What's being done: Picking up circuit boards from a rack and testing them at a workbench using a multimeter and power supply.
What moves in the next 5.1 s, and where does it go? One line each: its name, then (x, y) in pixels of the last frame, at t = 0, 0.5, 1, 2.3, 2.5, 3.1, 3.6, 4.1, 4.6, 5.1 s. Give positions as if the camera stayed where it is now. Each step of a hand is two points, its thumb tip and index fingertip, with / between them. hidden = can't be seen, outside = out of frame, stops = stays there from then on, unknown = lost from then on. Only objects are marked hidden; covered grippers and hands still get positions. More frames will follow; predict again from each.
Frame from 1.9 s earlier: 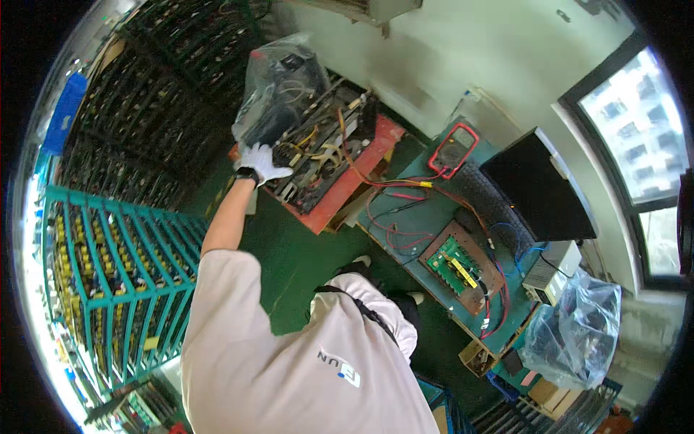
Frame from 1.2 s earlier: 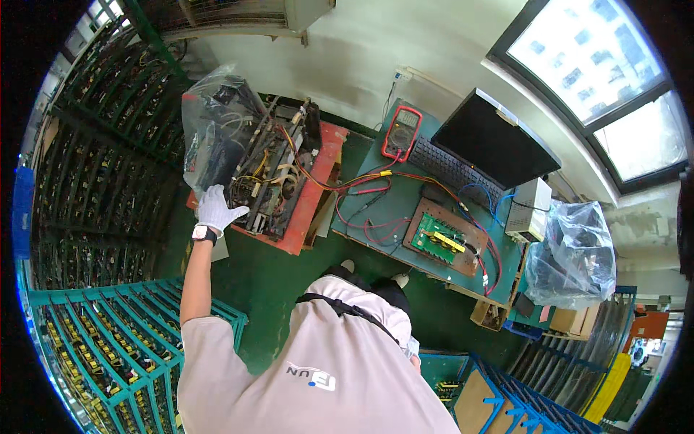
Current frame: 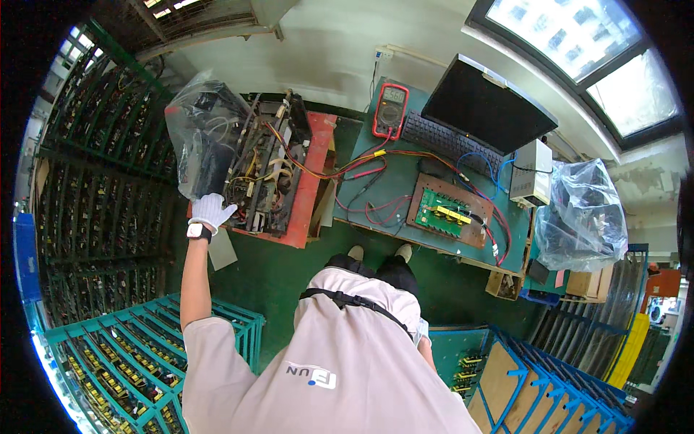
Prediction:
red and black power cable with white connector: (505, 226) (505, 226) (505, 226) (552, 238) (546, 238) (521, 240) (521, 243) (520, 241) (523, 246) (532, 223)
left hand: (235, 206)/(219, 204) (234, 208)/(219, 202) (233, 208)/(220, 202) (466, 249)/(463, 250) (488, 242)/(483, 246) (478, 225)/(481, 228) (478, 232)/(481, 233) (479, 234)/(483, 237) (470, 229)/(473, 231) (451, 266)/(443, 269)
right hand: (429, 329)/(427, 330) (427, 322)/(424, 323) (428, 317)/(425, 318) (490, 253)/(489, 254) (489, 250)/(484, 253) (478, 235)/(470, 235) (482, 241)/(473, 241) (484, 244)/(474, 244) (487, 253)/(479, 254) (508, 237)/(510, 237)

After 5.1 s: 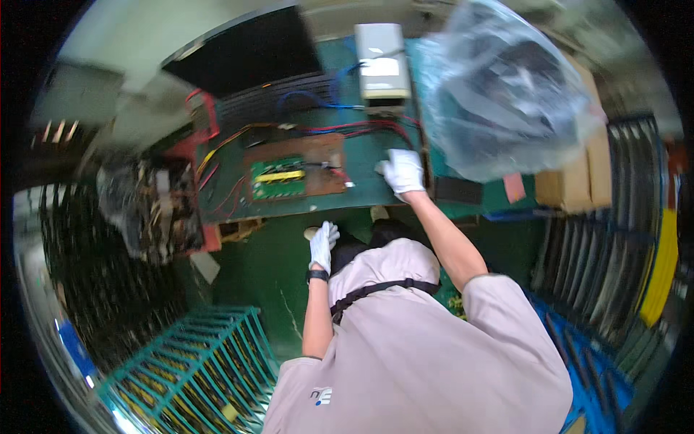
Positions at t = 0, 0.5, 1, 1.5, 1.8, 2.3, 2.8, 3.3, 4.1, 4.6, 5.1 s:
green circuit board with yellow transformers: (279, 178) (271, 171) (260, 160) (214, 311) (215, 344) (193, 389) outside outside outside outside outside
red and black power cable with white connector: (399, 130) (366, 126) hidden hidden hidden hidden hidden hidden hidden hidden hidden
left hand: (327, 220)/(334, 221) (333, 306)/(331, 305) (322, 299)/(323, 299) (292, 306)/(300, 298) (282, 321)/(290, 313) (209, 401)/(195, 387) outside outside outside outside outside
right hand: (389, 159)/(396, 157) (283, 179)/(280, 157) (279, 162)/(276, 141) (212, 297)/(199, 297) (210, 334)/(202, 339) (183, 393)/(181, 393) outside outside outside outside outside

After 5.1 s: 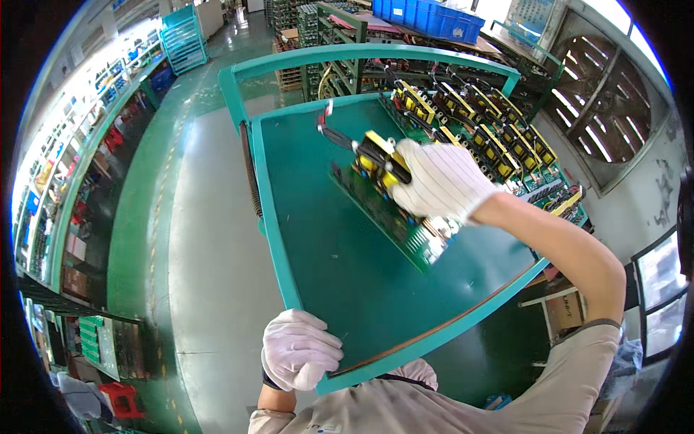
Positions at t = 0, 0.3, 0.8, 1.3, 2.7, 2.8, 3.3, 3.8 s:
green circuit board with yellow transformers: (388, 193) (370, 145) (356, 126) (363, 124) (365, 126) (367, 125) (369, 125) (364, 119)
left hand: (327, 356)/(332, 363) (335, 360)/(332, 363) (309, 332)/(310, 332) (337, 164)/(312, 118) (340, 156)/(321, 108) (340, 155)/(321, 108) (346, 154)/(332, 116) (351, 137)/(332, 106)
right hand: (403, 182)/(415, 163) (363, 129)/(382, 122) (357, 120)/(380, 88) (354, 189)/(373, 174) (357, 186)/(372, 172) (358, 186)/(373, 171) (364, 186)/(376, 165) (368, 183)/(376, 161)

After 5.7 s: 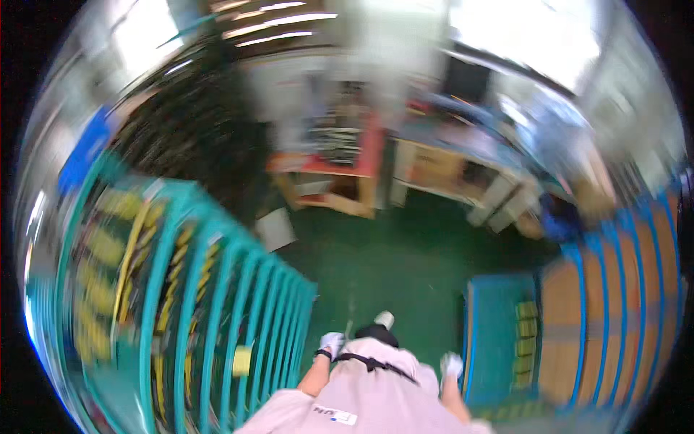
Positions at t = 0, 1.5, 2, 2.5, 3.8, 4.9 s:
green circuit board with yellow transformers: (527, 310) (527, 310) (527, 310) (527, 322) (530, 232) (545, 184)
left hand: (343, 335)/(343, 340) (496, 336)/(492, 339) (432, 301)/(429, 304) (433, 317)/(431, 318) (524, 208)/(543, 216) (541, 164)/(554, 169)
right hand: (443, 358)/(444, 359) (526, 334)/(525, 339) (532, 312)/(530, 321) (531, 312)/(533, 321) (542, 257)/(543, 260) (556, 206)/(556, 208)

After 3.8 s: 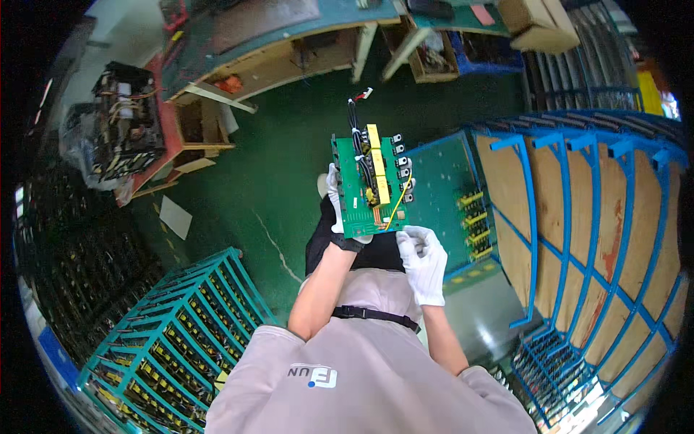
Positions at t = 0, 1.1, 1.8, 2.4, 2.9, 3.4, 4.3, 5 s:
green circuit board with yellow transformers: (372, 182) (347, 134) (322, 33) (294, 18) (283, 12) (278, 14) (283, 14) outside
left hand: (332, 165)/(393, 145) (282, 123)/(363, 76) (303, 14)/(340, 9) (286, 7)/(313, 18) (255, 34)/(257, 18) (256, 34)/(258, 18) (261, 36)/(262, 20) (318, 25)/(312, 33)
right hand: (399, 235)/(407, 231) (388, 184)/(393, 183) (382, 32)/outside (340, 28)/(321, 12) (312, 16)/(310, 3) (305, 14)/(304, 4) (314, 20)/(310, 6) (426, 20)/(423, 6)

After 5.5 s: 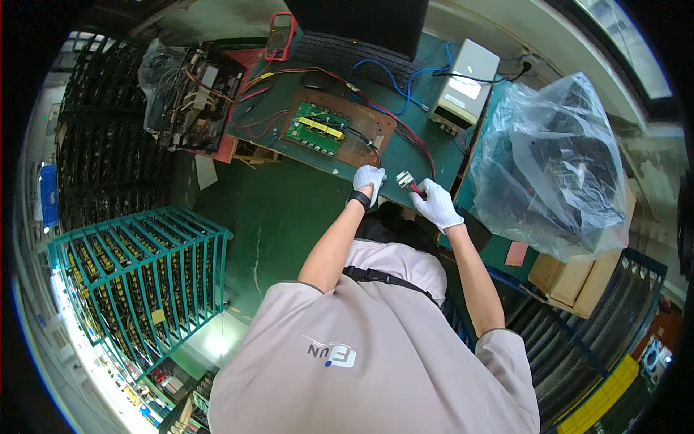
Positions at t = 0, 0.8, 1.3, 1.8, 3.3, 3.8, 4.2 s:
red and black power cable with white connector: (425, 152) (417, 150) (415, 147) (415, 148) (411, 144) stops
left hand: (383, 171)/(381, 176) (389, 161)/(398, 161) (379, 158)/(393, 152) (378, 156)/(390, 152) (380, 153)/(395, 154) stops
right hand: (413, 197)/(421, 192) (399, 180)/(400, 189) (393, 172)/(394, 182) (390, 170)/(389, 180) stops

